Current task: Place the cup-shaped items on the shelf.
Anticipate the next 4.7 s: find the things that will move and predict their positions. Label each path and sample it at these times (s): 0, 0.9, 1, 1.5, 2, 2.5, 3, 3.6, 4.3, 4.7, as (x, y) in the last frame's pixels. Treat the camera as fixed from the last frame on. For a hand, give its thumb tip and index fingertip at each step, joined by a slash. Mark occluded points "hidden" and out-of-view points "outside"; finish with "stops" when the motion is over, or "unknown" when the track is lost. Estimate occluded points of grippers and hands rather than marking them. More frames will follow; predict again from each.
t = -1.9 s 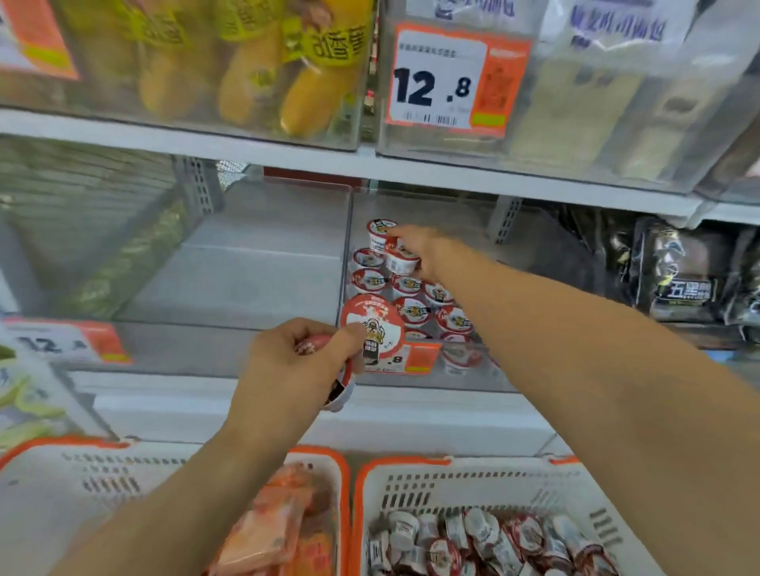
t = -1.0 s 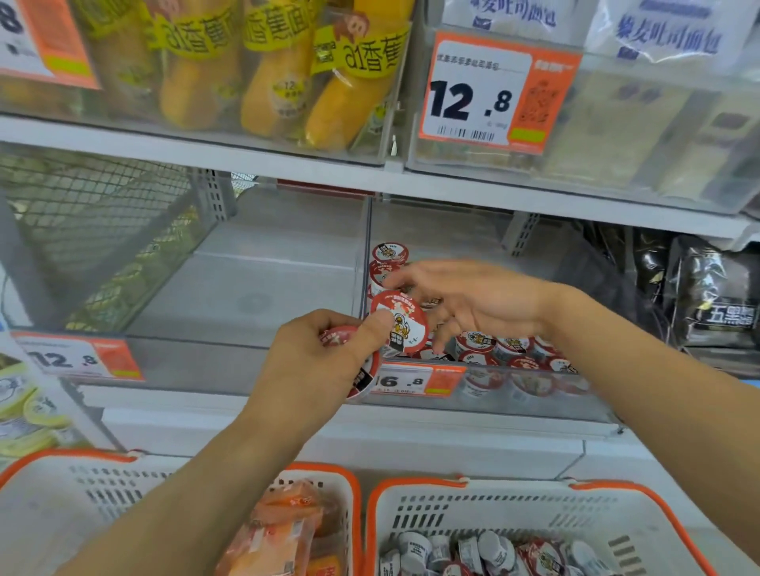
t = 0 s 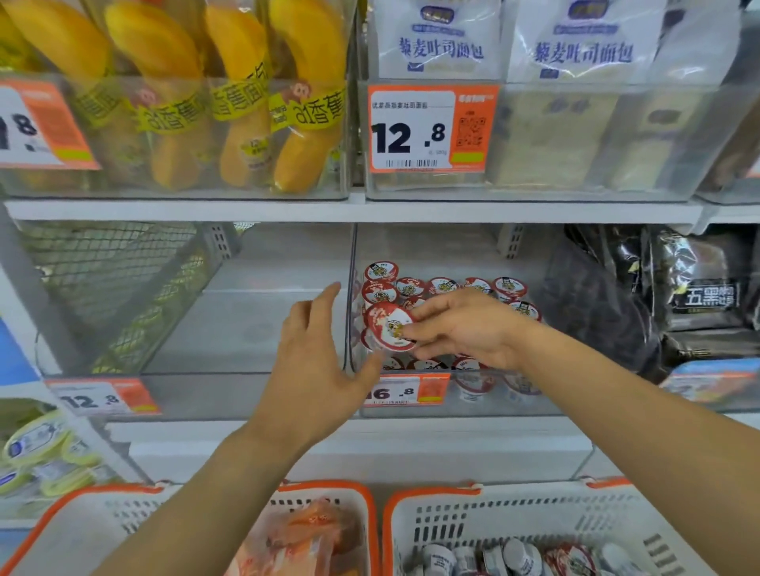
small white cup with red lid: (391, 327) (381, 353) stops
left hand: (385, 347)/(342, 286) (381, 370)/(349, 318) (381, 368)/(350, 316) (386, 370)/(352, 323) (384, 371)/(353, 323) (475, 509)/(473, 506) outside outside outside outside
right hand: (401, 337)/(399, 326) (380, 323)/(392, 319) (374, 301)/(391, 291) (364, 287)/(368, 263) (364, 286)/(367, 263) outside/(516, 560) outside outside outside outside

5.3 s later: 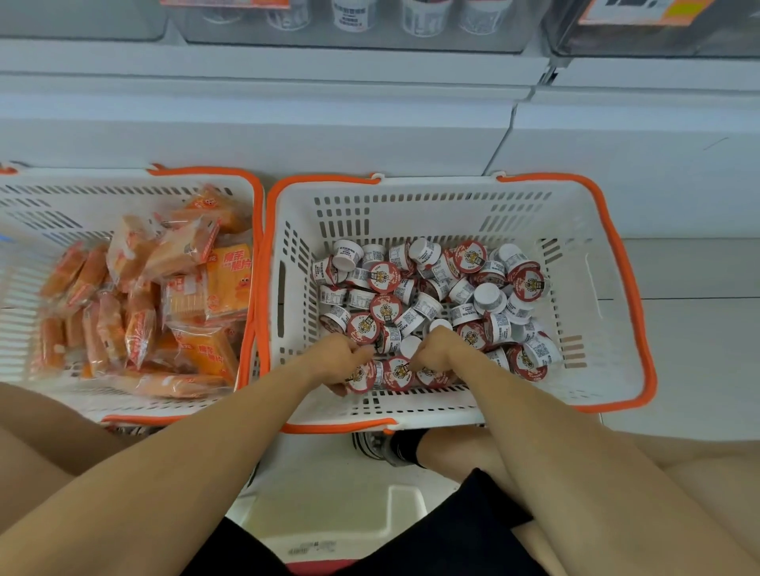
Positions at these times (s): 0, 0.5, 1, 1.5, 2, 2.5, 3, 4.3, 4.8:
small white cup with red lid: hidden hidden hidden hidden (411, 282) outside outside outside outside
small white cup with red lid: hidden hidden hidden hidden (447, 302) outside outside outside outside
small white cup with red lid: hidden hidden hidden hidden (380, 309) outside outside hidden outside
small white cup with red lid: hidden hidden hidden hidden (333, 317) (58, 1) outside hidden outside
left hand: (373, 348)/(363, 366) (364, 365)/(361, 364) (412, 371)/(383, 362) (407, 371)/(388, 362) (374, 310)/(367, 302) outside outside unknown
right hand: (407, 368)/(423, 362) (442, 347)/(462, 352) (440, 350)/(463, 352) (432, 361)/(455, 356) (423, 279)/(441, 295) outside outside outside outside

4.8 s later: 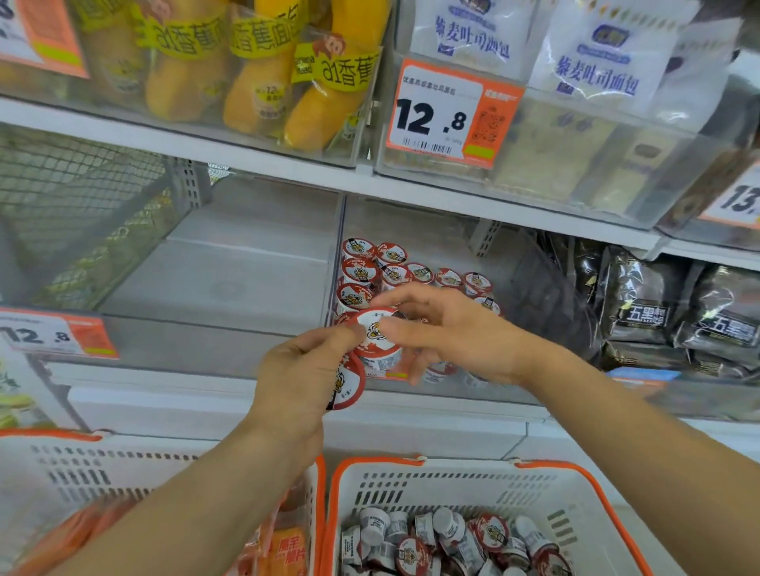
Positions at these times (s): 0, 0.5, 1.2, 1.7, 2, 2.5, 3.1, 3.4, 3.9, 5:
small white cup with red lid: (375, 336) (392, 319) (407, 302) stops
small white cup with red lid: (343, 380) (395, 302) (406, 335) stops
small white cup with red lid: hidden hidden hidden hidden hidden hidden hidden hidden (421, 532) (516, 328)
small white cup with red lid: hidden hidden hidden hidden hidden hidden hidden hidden (444, 567) (558, 371)
left hand: (366, 322)/(363, 328) (418, 301)/(386, 279) (402, 311)/(400, 282) (402, 335)/(393, 293) (402, 334)/(394, 300) (457, 515)/(463, 506) (431, 569)/(407, 510) (411, 574)/(390, 539) outside (468, 397)/(474, 404)
right hand: (379, 330)/(371, 318) (401, 305)/(401, 302) (409, 330)/(410, 333) (397, 328)/(393, 299) (400, 328)/(393, 301) (497, 484)/(493, 473) (452, 572)/(460, 509) (435, 549)/(440, 519) outside/(440, 548) (518, 327)/(507, 348)

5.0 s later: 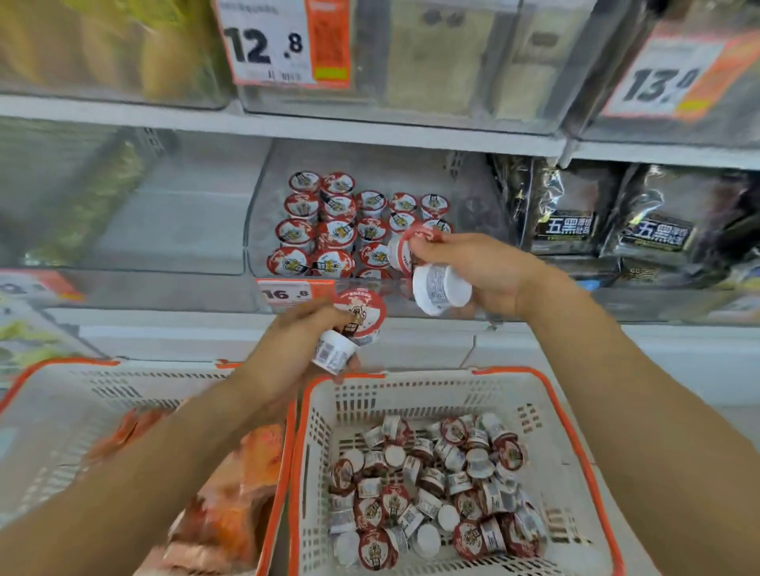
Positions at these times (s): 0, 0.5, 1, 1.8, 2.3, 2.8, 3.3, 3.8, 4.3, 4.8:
small white cup with red lid: (411, 251) (365, 192) stops
small white cup with red lid: (441, 289) (384, 206) (395, 201) (373, 219) stops
small white cup with red lid: (359, 314) (349, 292) (348, 289) (357, 286) (359, 282) (355, 270) (379, 251) stops
small white cup with red lid: (334, 352) (336, 336) (339, 332) (349, 328) (352, 324) (344, 312) (344, 267) (361, 273) (376, 278) (374, 276)
left hand: (350, 317)/(360, 321) (325, 285)/(335, 280) (326, 276)/(332, 269) (331, 276)/(336, 269) (331, 271)/(335, 264) (328, 258)/(334, 252) (365, 229)/(346, 223) (406, 264)/(385, 210) (357, 262)/(348, 228) (356, 259)/(348, 227)
right hand: (404, 251)/(407, 270) (371, 188)/(376, 196) (373, 176)/(393, 189) (369, 235)/(371, 217) (354, 209)/(356, 179) (370, 196)/(362, 177) (391, 242)/(392, 239) (382, 246)/(386, 244) (378, 274)/(393, 249) (374, 274)/(374, 237)

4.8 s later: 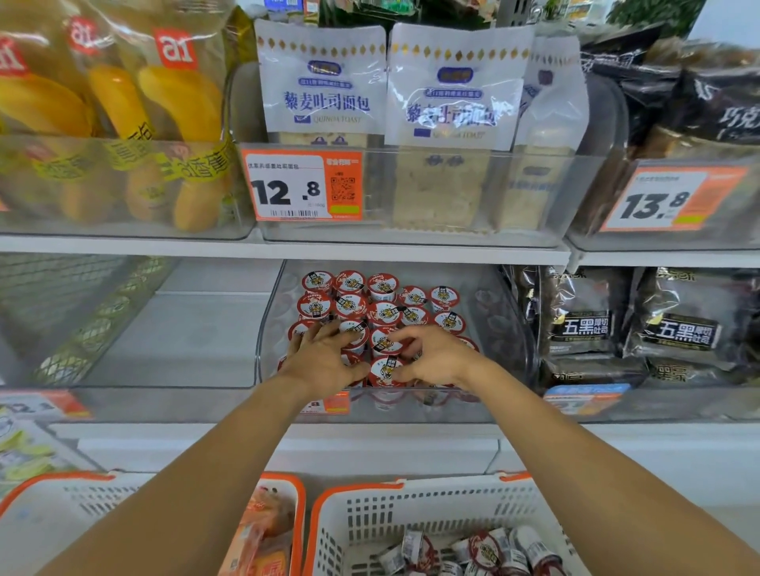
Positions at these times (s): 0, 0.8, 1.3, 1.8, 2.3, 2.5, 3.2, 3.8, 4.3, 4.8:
small white cup with red lid: hidden hidden hidden hidden hidden hidden hidden outside outside (451, 470)
small white cup with red lid: hidden hidden hidden hidden outside outside outside outside outside (504, 482)
small white cup with red lid: hidden hidden hidden outside outside outside outside outside outside (403, 503)
small white cup with red lid: hidden hidden hidden outside outside outside outside outside outside (370, 560)
left hand: (370, 362)/(360, 327) outside outside outside outside outside outside outside outside (390, 484)/(384, 504)
right hand: (389, 377)/(387, 336) outside outside outside outside outside outside outside outside (468, 503)/(464, 474)

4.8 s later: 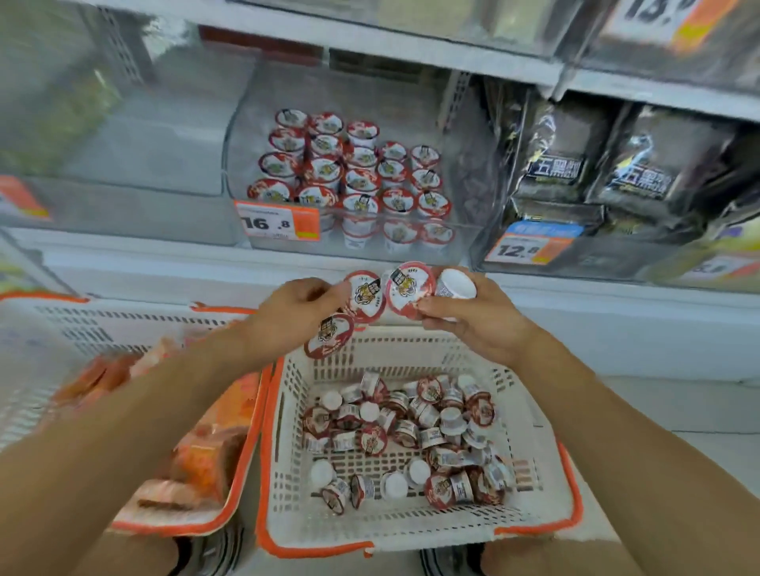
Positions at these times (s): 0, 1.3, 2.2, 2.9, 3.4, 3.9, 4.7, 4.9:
small white cup with red lid: (410, 289) (395, 133) (395, 133) (395, 133) (395, 133) (395, 133) (395, 133) hidden
small white cup with red lid: (455, 286) (432, 139) (427, 135) (427, 135) (427, 135) (427, 135) (427, 135) hidden
small white cup with red lid: (362, 296) (362, 156) (382, 153) (424, 161) stops
small white cup with red lid: (329, 335) (342, 203) (367, 196) (375, 139) (403, 119) (396, 156) stops
left hand: (352, 279)/(346, 307) (351, 143)/(358, 168) (377, 142)/(384, 169) (371, 110)/(368, 118) (404, 109)/(397, 120) (378, 175)/(371, 145) (439, 315)/(432, 324) (394, 425)/(388, 427)
right hand: (421, 305)/(420, 284) (419, 160)/(439, 135) (407, 120)/(404, 142) (433, 164)/(435, 140) (383, 151)/(383, 116) (391, 172)/(397, 149) (459, 357)/(459, 346) (447, 445)/(452, 427)

